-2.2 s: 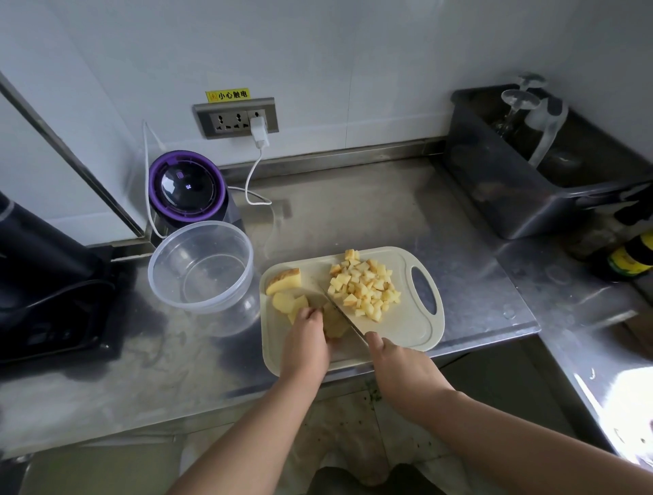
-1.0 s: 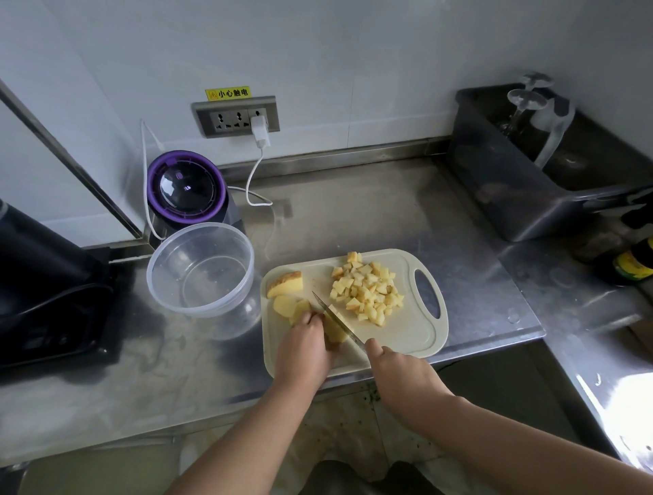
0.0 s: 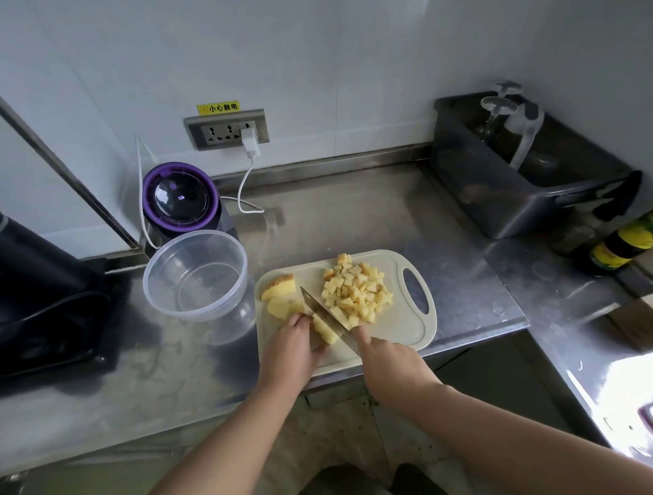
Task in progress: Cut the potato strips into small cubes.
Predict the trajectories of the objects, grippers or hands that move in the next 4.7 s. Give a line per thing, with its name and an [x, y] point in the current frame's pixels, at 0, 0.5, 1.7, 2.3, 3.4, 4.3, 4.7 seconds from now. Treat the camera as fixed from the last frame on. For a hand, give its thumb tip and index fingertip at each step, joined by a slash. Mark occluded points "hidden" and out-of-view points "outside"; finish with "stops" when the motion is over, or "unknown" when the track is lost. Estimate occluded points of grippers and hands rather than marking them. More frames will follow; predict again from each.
kitchen knife: [336, 325] [331, 326] [362, 313] [355, 327] [357, 312] [330, 332] [331, 325]
potato strips: [323, 330] [323, 331] [335, 319] hidden hidden hidden hidden
stack of potato slices: [284, 308] [284, 308] [284, 308] [287, 311] [298, 310] [304, 334] [308, 327]
left hand: [329, 336]/[315, 316] [327, 334]/[315, 318] [332, 323]/[322, 308] [278, 315]/[275, 291] [305, 316]/[294, 294] [310, 342]/[295, 317] [316, 330]/[298, 321]
right hand: [375, 356]/[353, 329] [367, 366]/[346, 331] [400, 338]/[380, 317] [395, 350]/[374, 328] [383, 329]/[373, 315] [359, 360]/[344, 336] [359, 356]/[346, 332]

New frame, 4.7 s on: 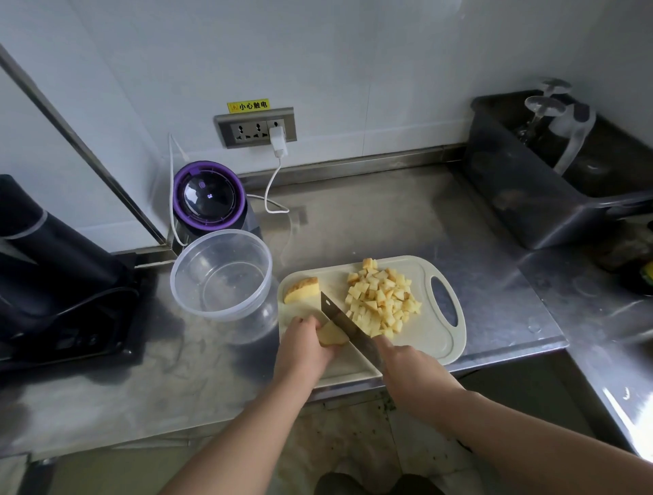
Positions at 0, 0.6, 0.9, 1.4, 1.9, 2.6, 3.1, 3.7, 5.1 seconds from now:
kitchen knife: [355, 334] [353, 331] [353, 329] [355, 321] [346, 330] [344, 332] [345, 331] [338, 333] [333, 336]
left hand: [339, 337]/[321, 326] [334, 336]/[325, 318] [335, 337]/[323, 316] [337, 339]/[320, 312] [324, 358]/[330, 347] [312, 363]/[319, 355] [306, 366]/[322, 351] [308, 367]/[319, 356] [300, 357]/[313, 351]
right hand: [384, 368]/[370, 341] [386, 366]/[370, 339] [387, 364]/[371, 336] [392, 352]/[373, 327] [388, 364]/[365, 335] [380, 370]/[362, 341] [382, 367]/[363, 337] [373, 374]/[354, 342] [364, 379]/[349, 345]

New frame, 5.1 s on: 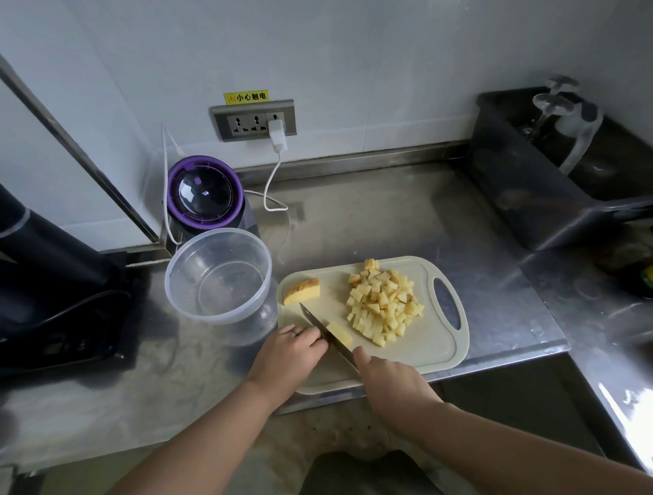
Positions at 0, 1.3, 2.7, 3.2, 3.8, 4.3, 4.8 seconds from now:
kitchen knife: [335, 341] [331, 326] [371, 346] [369, 349] [400, 316] [370, 353] [369, 335]
stack of potato slices: [336, 338] [306, 331] [311, 328] [311, 328] [311, 328] [313, 331] [315, 338]
left hand: [301, 362]/[314, 356] [311, 339]/[291, 307] [352, 342]/[347, 339] [351, 340]/[343, 333] [358, 302]/[354, 293] [297, 331]/[316, 299] [313, 342]/[312, 324]
right hand: [368, 385]/[352, 350] [378, 349]/[351, 323] [421, 385]/[395, 354] [409, 391]/[390, 362] [441, 347]/[420, 317] [404, 379]/[387, 354] [405, 362]/[387, 335]

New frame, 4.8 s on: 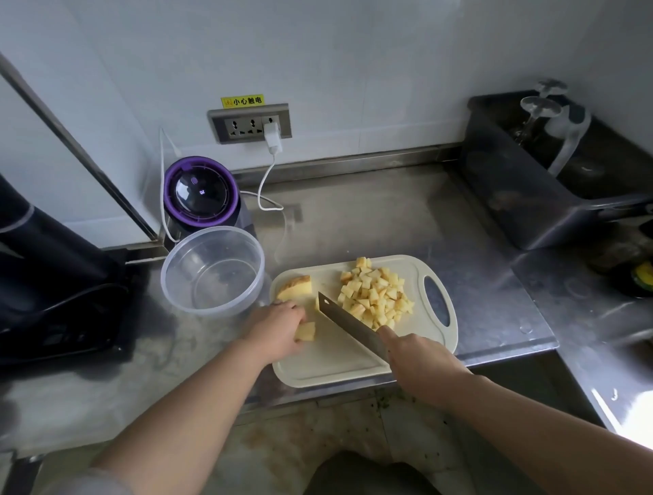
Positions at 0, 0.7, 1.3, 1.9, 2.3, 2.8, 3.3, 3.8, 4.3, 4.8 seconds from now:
kitchen knife: [358, 330] [331, 334] [343, 326] [331, 337] [333, 339] [332, 338] [329, 344] [326, 346] [347, 334] [359, 328]
stack of potato slices: [304, 331] [317, 338] [317, 338] [314, 339] [315, 339] [312, 341] [310, 344] [308, 347] [311, 335] hidden
left hand: [304, 336]/[303, 320] [313, 342]/[311, 325] [324, 338]/[314, 328] [319, 338]/[314, 330] [320, 337]/[315, 332] [318, 337]/[316, 333] [317, 345]/[308, 332] [312, 343]/[308, 338] [319, 332]/[312, 320] [303, 307]/[306, 300]
right hand: [393, 356]/[376, 330] [369, 378]/[350, 348] [376, 362]/[359, 328] [371, 379]/[349, 342] [372, 375]/[351, 342] [365, 378]/[349, 347] [365, 381]/[347, 350] [364, 385]/[344, 352] [380, 367]/[365, 342] [391, 351]/[379, 331]

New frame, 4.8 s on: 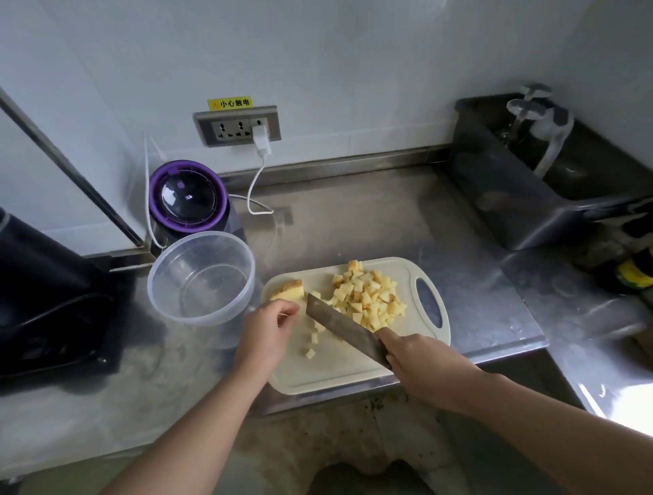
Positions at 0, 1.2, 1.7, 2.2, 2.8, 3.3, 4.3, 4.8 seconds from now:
kitchen knife: [353, 333] [348, 318] [344, 304] [342, 320] [376, 305] [346, 313] [344, 310] [331, 316]
potato chunk with skin: [289, 291] [284, 329] [298, 333] [301, 345] [301, 345] [301, 347] [310, 346] [308, 326]
left hand: [295, 313]/[299, 306] [282, 331]/[284, 308] [296, 334]/[302, 307] [290, 321]/[292, 318] [336, 276]/[346, 266] [304, 355]/[310, 323] [315, 347]/[303, 325] [304, 323]/[298, 307]
right hand: [385, 355]/[372, 335] [374, 327]/[364, 310] [393, 324]/[364, 299] [396, 330]/[361, 305] [425, 327]/[396, 310] [378, 328]/[362, 308] [373, 326]/[359, 308] [367, 341]/[351, 312]

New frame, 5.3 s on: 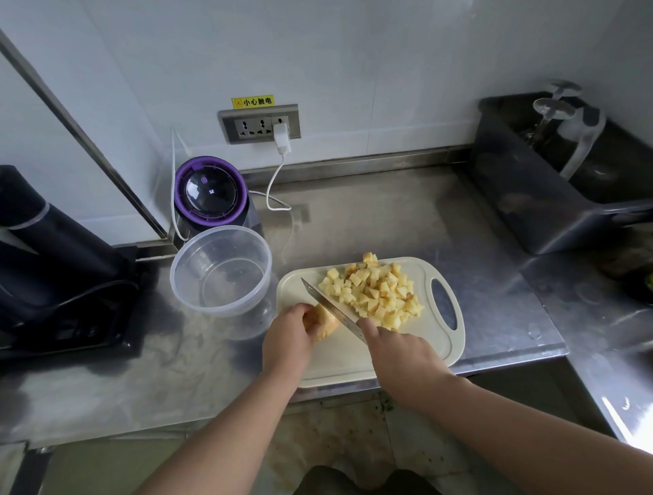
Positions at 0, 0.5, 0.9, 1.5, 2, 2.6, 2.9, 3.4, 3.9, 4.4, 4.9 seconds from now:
kitchen knife: [340, 314] [341, 318] [348, 317] [342, 317] [340, 324] [342, 320] [337, 319] [340, 325] [337, 322] [334, 321] [328, 321]
right hand: [385, 352]/[365, 317] [377, 357]/[357, 325] [383, 354]/[364, 320] [380, 352]/[360, 314] [374, 360]/[354, 332] [377, 356]/[357, 318] [377, 359]/[356, 325] [374, 362]/[356, 330] [371, 355]/[353, 319] [370, 356]/[352, 324] [367, 363]/[347, 323]

